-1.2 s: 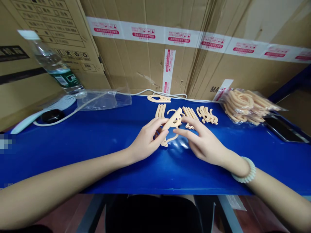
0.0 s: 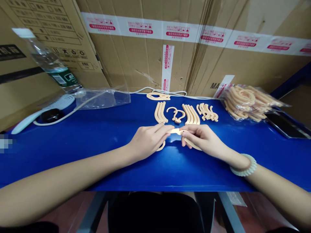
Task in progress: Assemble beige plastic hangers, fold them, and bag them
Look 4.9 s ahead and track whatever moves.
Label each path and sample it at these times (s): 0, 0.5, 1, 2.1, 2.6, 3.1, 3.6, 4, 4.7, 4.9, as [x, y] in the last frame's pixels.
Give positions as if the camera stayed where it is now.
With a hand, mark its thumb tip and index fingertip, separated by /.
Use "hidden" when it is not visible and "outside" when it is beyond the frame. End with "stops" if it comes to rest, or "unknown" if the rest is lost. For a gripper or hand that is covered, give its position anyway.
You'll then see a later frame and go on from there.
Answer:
beige plastic hanger body: [170, 131] [171, 137] [162, 131] [158, 134] [164, 126] [156, 135] [142, 115] [144, 108] [152, 110] [151, 108]
small beige hanger end piece: [191, 141] [193, 149] [189, 142] hidden hidden hidden hidden hidden hidden hidden
beige plastic hanger hook: [162, 147] [162, 154] [161, 150] [170, 126] [188, 120] [187, 129] [192, 126] [193, 123] [181, 117] [179, 115]
left hand: [169, 133]/[174, 130] [171, 138]/[165, 142] [168, 128]/[166, 136] [165, 119]/[163, 119] [161, 119]/[154, 105] [176, 145]/[170, 146] [167, 130]/[164, 135] [153, 117]/[154, 120] [157, 122]/[158, 121] [159, 124]/[162, 121]
right hand: [180, 132]/[178, 136] [177, 139]/[181, 148] [180, 136]/[179, 142] [179, 146]/[173, 133] [182, 141]/[179, 139] [177, 147]/[177, 146] [185, 132]/[186, 132] [188, 126]/[187, 125] [178, 121]/[176, 119] [178, 121]/[176, 115]

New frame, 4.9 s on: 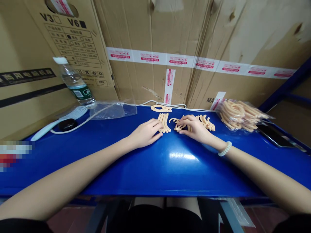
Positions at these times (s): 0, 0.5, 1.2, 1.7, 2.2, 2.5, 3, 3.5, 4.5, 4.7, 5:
beige folding hanger: [161, 108] [161, 108] [161, 108] [161, 108] [161, 108] [161, 108] [163, 109] [161, 108] [181, 138] [179, 136] [173, 130]
beige plastic hanger hook: hidden hidden hidden hidden hidden hidden hidden hidden hidden [180, 137] [177, 128]
left hand: [163, 133]/[165, 130] [169, 146]/[174, 131] [168, 142]/[172, 131] [169, 146]/[173, 130] [169, 146]/[173, 130] unknown
right hand: [179, 130]/[177, 126] [205, 129]/[200, 122] [203, 130]/[198, 125] [182, 142]/[176, 130] [191, 135]/[184, 131] [190, 132]/[185, 131] [191, 130]/[185, 127] [193, 131]/[188, 130] [186, 137]/[184, 137] [187, 137]/[187, 137] [190, 130]/[190, 131]

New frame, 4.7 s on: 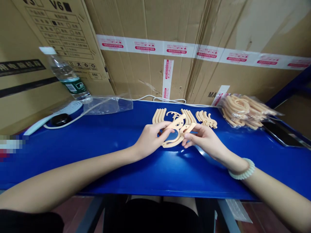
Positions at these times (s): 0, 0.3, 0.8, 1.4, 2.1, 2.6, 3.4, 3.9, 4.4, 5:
beige folding hanger: [175, 133] [169, 127] [173, 130] [165, 153] [165, 155] [162, 147] [165, 141] [166, 138] [167, 133] [165, 132]
small beige hanger end piece: hidden [194, 125] [203, 117] [196, 131] [200, 145] [204, 129] [214, 118] [210, 120] stops
beige plastic hanger arm: hidden hidden hidden hidden hidden hidden [172, 140] [176, 131] [193, 127] [198, 125]
beige plastic hanger hook: [176, 135] [172, 125] hidden hidden hidden hidden hidden hidden [177, 130] [176, 127]
left hand: [172, 129]/[175, 128] [165, 120]/[166, 120] [173, 130]/[173, 127] [179, 140]/[179, 145] [177, 141]/[174, 150] [180, 137]/[177, 145] [173, 126]/[177, 129] [169, 118]/[177, 123] [173, 126]/[171, 135] [167, 125]/[168, 132]
right hand: [182, 134]/[183, 134] [187, 127]/[187, 128] [189, 127]/[190, 124] [181, 139]/[180, 140] [187, 143]/[180, 147] [198, 126]/[192, 129] [211, 116]/[209, 113] [174, 153]/[171, 155] [180, 140]/[179, 143] [182, 138]/[182, 146]

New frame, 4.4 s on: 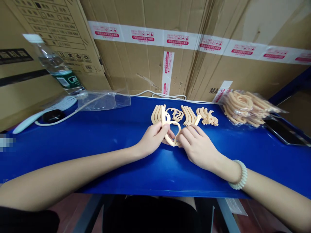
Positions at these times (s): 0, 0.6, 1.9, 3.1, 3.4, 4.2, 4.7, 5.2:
beige folding hanger: [167, 131] [165, 130] [164, 122] [169, 127] [169, 130] [169, 132] [155, 131] [158, 133]
beige plastic hanger arm: [195, 124] [200, 123] [197, 118] stops
small beige hanger end piece: hidden hidden hidden [191, 128] [190, 135] [187, 135] [205, 114] [212, 117]
beige plastic hanger hook: [178, 127] [177, 125] [176, 123] [167, 144] [165, 144] [166, 151] [166, 133] [173, 132]
left hand: [173, 124]/[171, 133] [167, 122]/[168, 130] [168, 124]/[169, 125] [170, 129]/[174, 124] [172, 130]/[170, 132] [173, 131]/[167, 135] [163, 120]/[167, 123] [163, 121]/[165, 121]
right hand: [180, 139]/[179, 142] [183, 136]/[182, 144] [195, 124]/[186, 117] [185, 129]/[187, 126] [182, 131]/[179, 129] [182, 136]/[185, 145] [204, 112]/[204, 114] [213, 116]/[206, 118]

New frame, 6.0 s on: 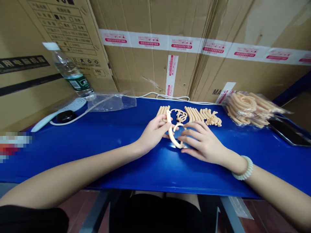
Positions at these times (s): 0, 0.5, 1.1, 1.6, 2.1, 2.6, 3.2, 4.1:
beige folding hanger: [171, 131] [170, 127] [167, 131] [163, 134] [165, 131] [152, 102] [154, 117] [159, 102]
beige plastic hanger hook: [179, 126] [193, 121] [197, 127] [194, 129] [194, 128] [195, 129] [192, 125] [182, 107]
left hand: [173, 122]/[172, 120] [169, 120]/[165, 105] [182, 139]/[179, 137] [183, 143]/[175, 142] [182, 142]/[175, 143] [160, 115]/[161, 117] [160, 124]/[163, 116] [170, 138]/[174, 122]
right hand: [182, 148]/[178, 141] [186, 140]/[183, 137] [183, 144]/[182, 139] [183, 148]/[181, 142] [183, 148]/[181, 143] [189, 132]/[188, 131] [188, 129]/[184, 126] [207, 119]/[201, 113]

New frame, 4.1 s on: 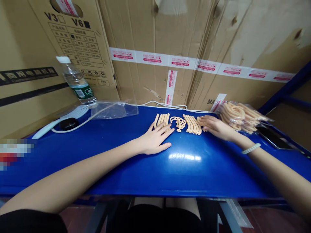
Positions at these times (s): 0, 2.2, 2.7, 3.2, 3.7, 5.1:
right hand: [203, 126]/[197, 121] [173, 130]/[164, 130] unknown

